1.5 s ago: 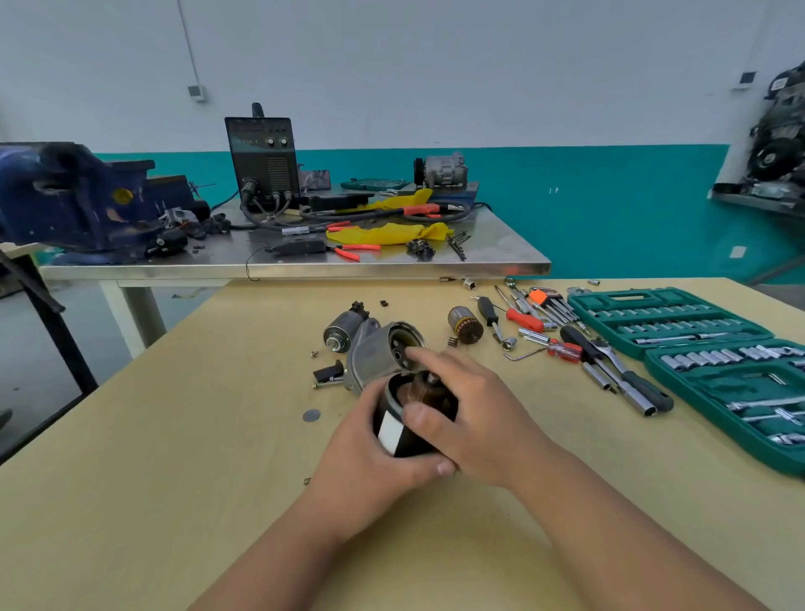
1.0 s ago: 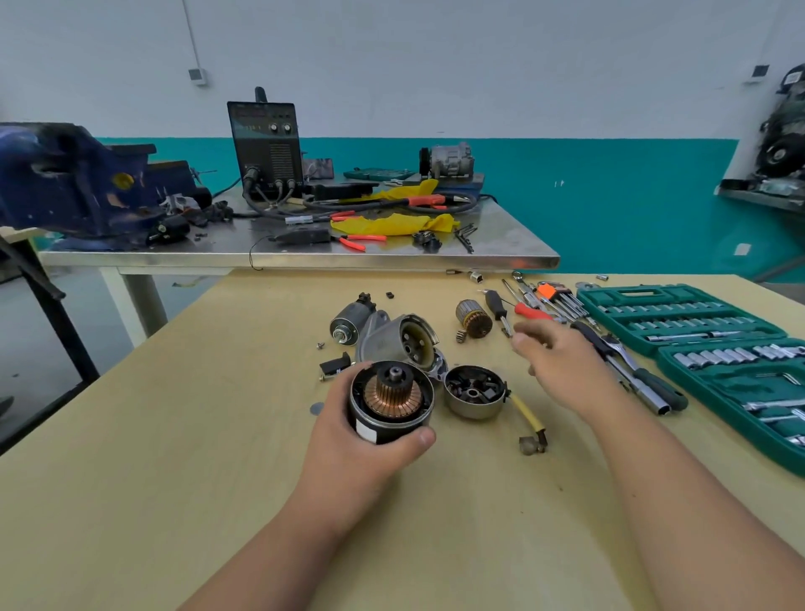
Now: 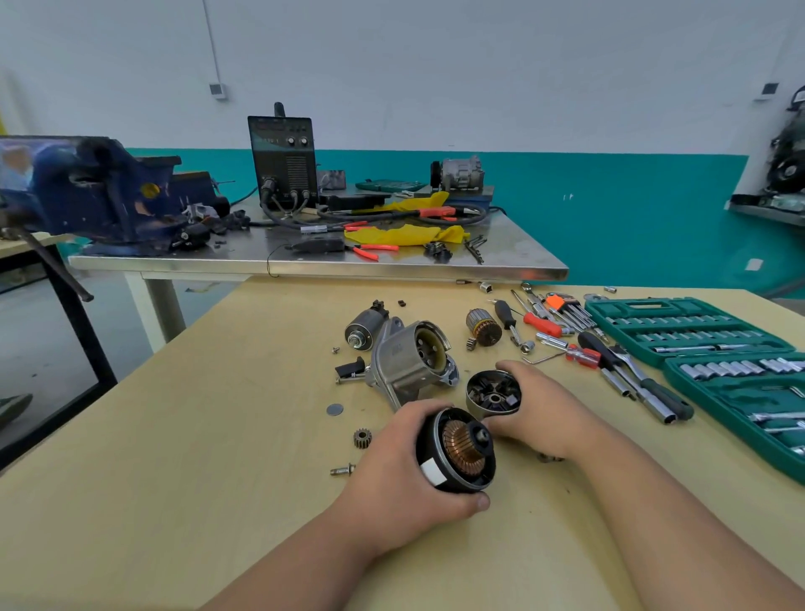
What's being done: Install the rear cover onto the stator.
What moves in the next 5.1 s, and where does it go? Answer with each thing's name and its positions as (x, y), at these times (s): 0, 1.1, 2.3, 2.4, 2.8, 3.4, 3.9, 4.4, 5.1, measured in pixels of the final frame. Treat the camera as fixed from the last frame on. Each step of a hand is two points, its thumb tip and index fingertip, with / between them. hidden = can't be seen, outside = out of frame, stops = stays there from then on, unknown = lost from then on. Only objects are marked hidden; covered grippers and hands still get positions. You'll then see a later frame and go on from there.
black cylindrical stator with copper armature: (454, 451) (438, 434) (424, 424) (425, 423) (417, 425) (420, 433) (434, 453) (432, 452) (421, 439)
round silver rear cover: (493, 394) (482, 386) (460, 382) (462, 386) (441, 405) (447, 416) (442, 410) (439, 408) (450, 407)
carbon brush holder plate: (493, 392) (482, 386) (457, 389) (455, 395) hidden hidden hidden hidden hidden
yellow lead wire with brushes: (550, 459) hidden (511, 432) (510, 441) (495, 467) (498, 480) (487, 455) (467, 448) (410, 460)
left hand: (491, 510)/(463, 412) (481, 483)/(445, 403) (467, 463)/(428, 393) (467, 464)/(427, 394) (464, 459)/(423, 390) (470, 463)/(438, 400) (461, 454)/(448, 424) (467, 452)/(450, 424) (465, 449)/(429, 381)
right hand: (474, 423)/(493, 355) (464, 420)/(487, 340) (468, 364)/(441, 350) (473, 363)/(440, 352) (440, 396)/(416, 360) (425, 425)/(409, 371) (433, 374)/(402, 366) (431, 364)/(408, 384) (434, 436)/(425, 363)

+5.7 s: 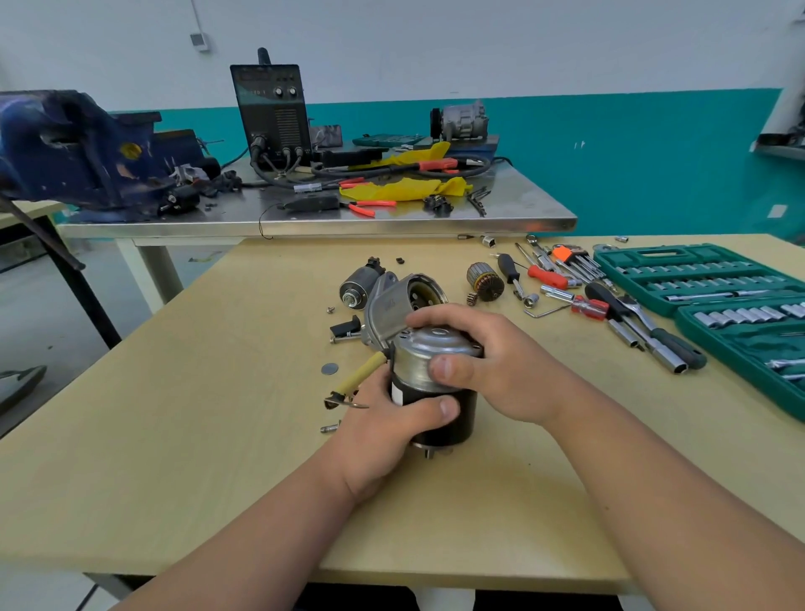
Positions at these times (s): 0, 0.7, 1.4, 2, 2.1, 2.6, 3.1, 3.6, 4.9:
black cylindrical stator with copper armature: (435, 413) (405, 404) (417, 398) (429, 378) (432, 383) (424, 377) (429, 386) (426, 385) (410, 368)
round silver rear cover: (434, 357) (417, 353) (421, 345) (469, 312) (468, 316) (475, 315) (477, 313) (472, 315) (491, 368)
carbon brush holder plate: hidden hidden hidden (469, 312) (468, 316) (475, 315) (477, 313) (464, 319) (490, 360)
yellow lead wire with brushes: (360, 374) (385, 446) (361, 388) (471, 249) (470, 247) (485, 241) (490, 244) (468, 254) hidden
left hand: (457, 410)/(447, 361) (462, 399)/(392, 311) (446, 387)/(435, 330) (465, 416)/(429, 342) (473, 422)/(427, 340) (466, 414)/(414, 331) (475, 420)/(426, 344) (475, 425)/(432, 355) (413, 339)/(414, 341)
right hand: (424, 367)/(402, 320) (430, 401)/(407, 295) (417, 369)/(410, 294) (493, 269)/(437, 291) (492, 272)/(433, 295) (501, 272)/(440, 284) (511, 272)/(445, 287) (486, 287)/(457, 298) (503, 326)/(496, 332)

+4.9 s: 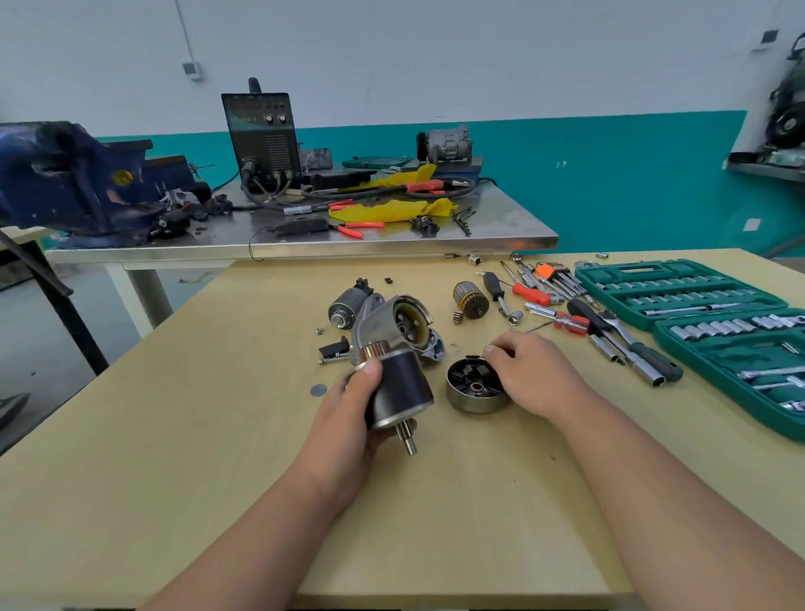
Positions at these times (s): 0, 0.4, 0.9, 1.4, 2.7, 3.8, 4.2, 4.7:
black cylindrical stator with copper armature: (395, 388) (360, 374) (387, 393) (382, 399) (380, 400) (400, 405) (401, 406) (392, 408)
round silver rear cover: (477, 385) (477, 367) (477, 367) (477, 367) (477, 367) (465, 383) (436, 358) (408, 381)
carbon brush holder plate: (475, 378) hidden hidden hidden hidden (465, 378) (434, 358) hidden
yellow lead wire with brushes: hidden (486, 355) (486, 355) (486, 355) (486, 355) (456, 303) (445, 283) (367, 373)
left hand: (397, 360)/(399, 362) (331, 339)/(387, 357) (386, 372)/(414, 362) (399, 386)/(414, 359) (398, 407)/(383, 350) (440, 452)/(408, 356) (436, 449)/(407, 353) (435, 434)/(415, 370)
right hand: (487, 344)/(480, 350) (383, 430)/(398, 417) (389, 491)/(378, 342) (381, 452)/(389, 339) (384, 463)/(393, 345) (449, 420)/(469, 343) (437, 394)/(428, 316) (413, 409)/(384, 343)

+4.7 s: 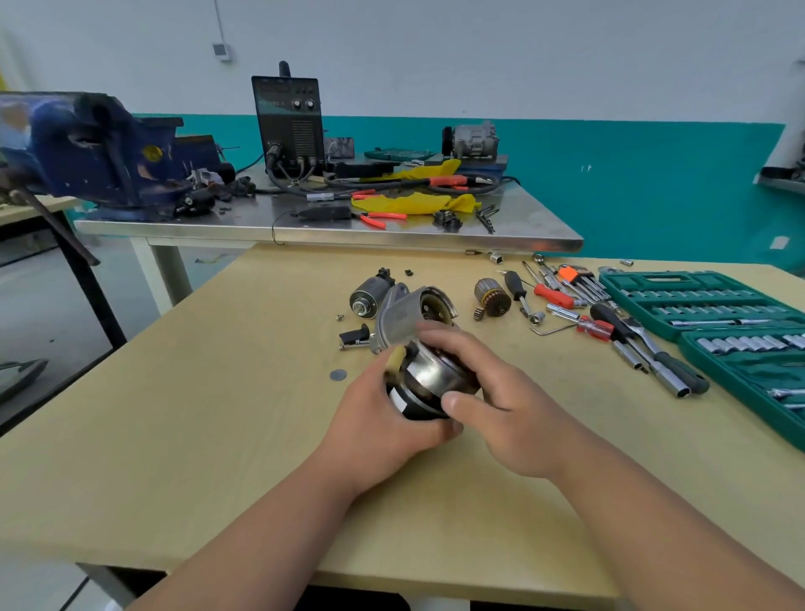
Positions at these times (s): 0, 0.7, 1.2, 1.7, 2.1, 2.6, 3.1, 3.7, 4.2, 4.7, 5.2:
black cylindrical stator with copper armature: (416, 397) (430, 423) (428, 418) (429, 429) (444, 411) (423, 387) (432, 392) (423, 390) (428, 373) (467, 376) (465, 350)
round silver rear cover: (439, 370) (433, 372) (426, 363) (435, 372) (489, 322) (479, 339) (477, 352) (461, 369) (529, 345) (542, 355) (514, 341)
carbon brush holder plate: hidden hidden hidden hidden (457, 396) (435, 377) (455, 385) (427, 378) (516, 340) (535, 345) (506, 329)
yellow lead wire with brushes: (395, 360) (361, 364) (375, 358) (380, 342) hidden hidden hidden hidden (478, 380) (497, 394) hidden
left hand: (458, 426)/(441, 361) (450, 424)/(449, 376) (445, 389)/(456, 375) (448, 410)/(471, 376) (473, 456)/(457, 373) (463, 425)/(433, 358) (478, 426)/(454, 362) (478, 414)/(444, 358) (472, 398)/(435, 350) (497, 399)/(464, 339) (530, 372)/(484, 313)
right hand: (440, 399)/(416, 331) (446, 389)/(409, 340) (415, 362)/(415, 346) (428, 374)/(396, 338) (500, 281)/(462, 307) (505, 296)/(449, 317) (492, 299)/(447, 336) (433, 384)/(423, 328) (521, 306)/(495, 308) (540, 322)/(508, 320) (524, 302)/(503, 292)

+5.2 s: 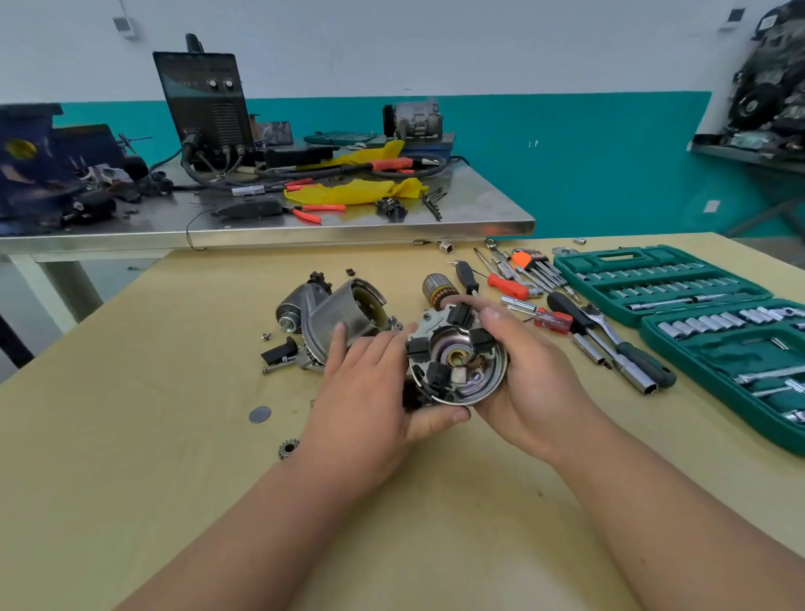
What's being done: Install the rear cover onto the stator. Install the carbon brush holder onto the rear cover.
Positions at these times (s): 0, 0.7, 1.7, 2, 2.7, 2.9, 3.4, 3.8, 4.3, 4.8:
round silver rear cover: (460, 362) (469, 345) (414, 313) (413, 324) (411, 320) (407, 318) (408, 334) (409, 325) (400, 316) (388, 318)
carbon brush holder plate: (449, 349) (423, 356) (415, 273) (406, 292) (444, 262) (415, 276) (402, 306) (441, 253) (402, 318) (396, 313)
yellow lead wire with brushes: hidden hidden (408, 396) (404, 413) (404, 403) (400, 400) (397, 407) (403, 408) (401, 399) (394, 402)
left hand: (479, 408)/(426, 325) (470, 402)/(446, 307) (440, 347)/(384, 260) (434, 367)/(389, 274) (429, 363)/(399, 263) (428, 351)/(402, 269) (398, 314)/(401, 270) (428, 339)/(404, 271) (358, 288)/(386, 257) (393, 300)/(378, 265)
right hand: (468, 314)/(442, 303) (444, 332)/(426, 299) (430, 259)/(430, 244) (421, 280)/(417, 268) (461, 241)/(456, 240) (433, 255)/(436, 246) (446, 259)/(418, 249) (460, 247)/(454, 241) (398, 299)/(423, 300) (420, 266)/(418, 264)

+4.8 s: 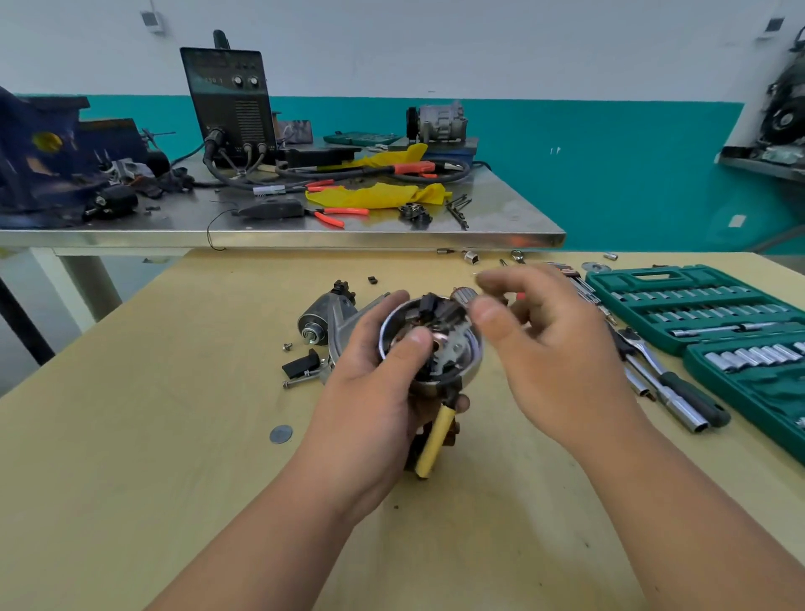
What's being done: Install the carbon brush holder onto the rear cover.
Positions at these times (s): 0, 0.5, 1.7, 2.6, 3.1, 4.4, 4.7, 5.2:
round silver rear cover: (430, 345) (395, 356) (472, 389) (451, 379) (459, 393) (451, 399) (445, 371) (441, 379)
carbon brush holder plate: (439, 340) (403, 352) (477, 388) (412, 329) (415, 341) (423, 340) (436, 346) (397, 324)
yellow lead wire with brushes: (435, 440) (472, 373) (534, 339) (531, 347) (529, 351) (519, 381) (444, 436) (497, 435)
left hand: (439, 328)/(419, 286) (393, 329)/(383, 302) (483, 390)/(476, 346) (453, 326)/(449, 323) (444, 350)/(428, 340) (447, 358)/(435, 337) (466, 404)/(453, 371) (431, 343)/(414, 322)
right hand: (472, 292)/(469, 289) (443, 381)/(438, 390) (499, 350)/(509, 373) (475, 331)/(459, 359) (468, 368)/(504, 368) (465, 387)/(514, 394) (396, 422)/(453, 421) (475, 367)/(463, 343)

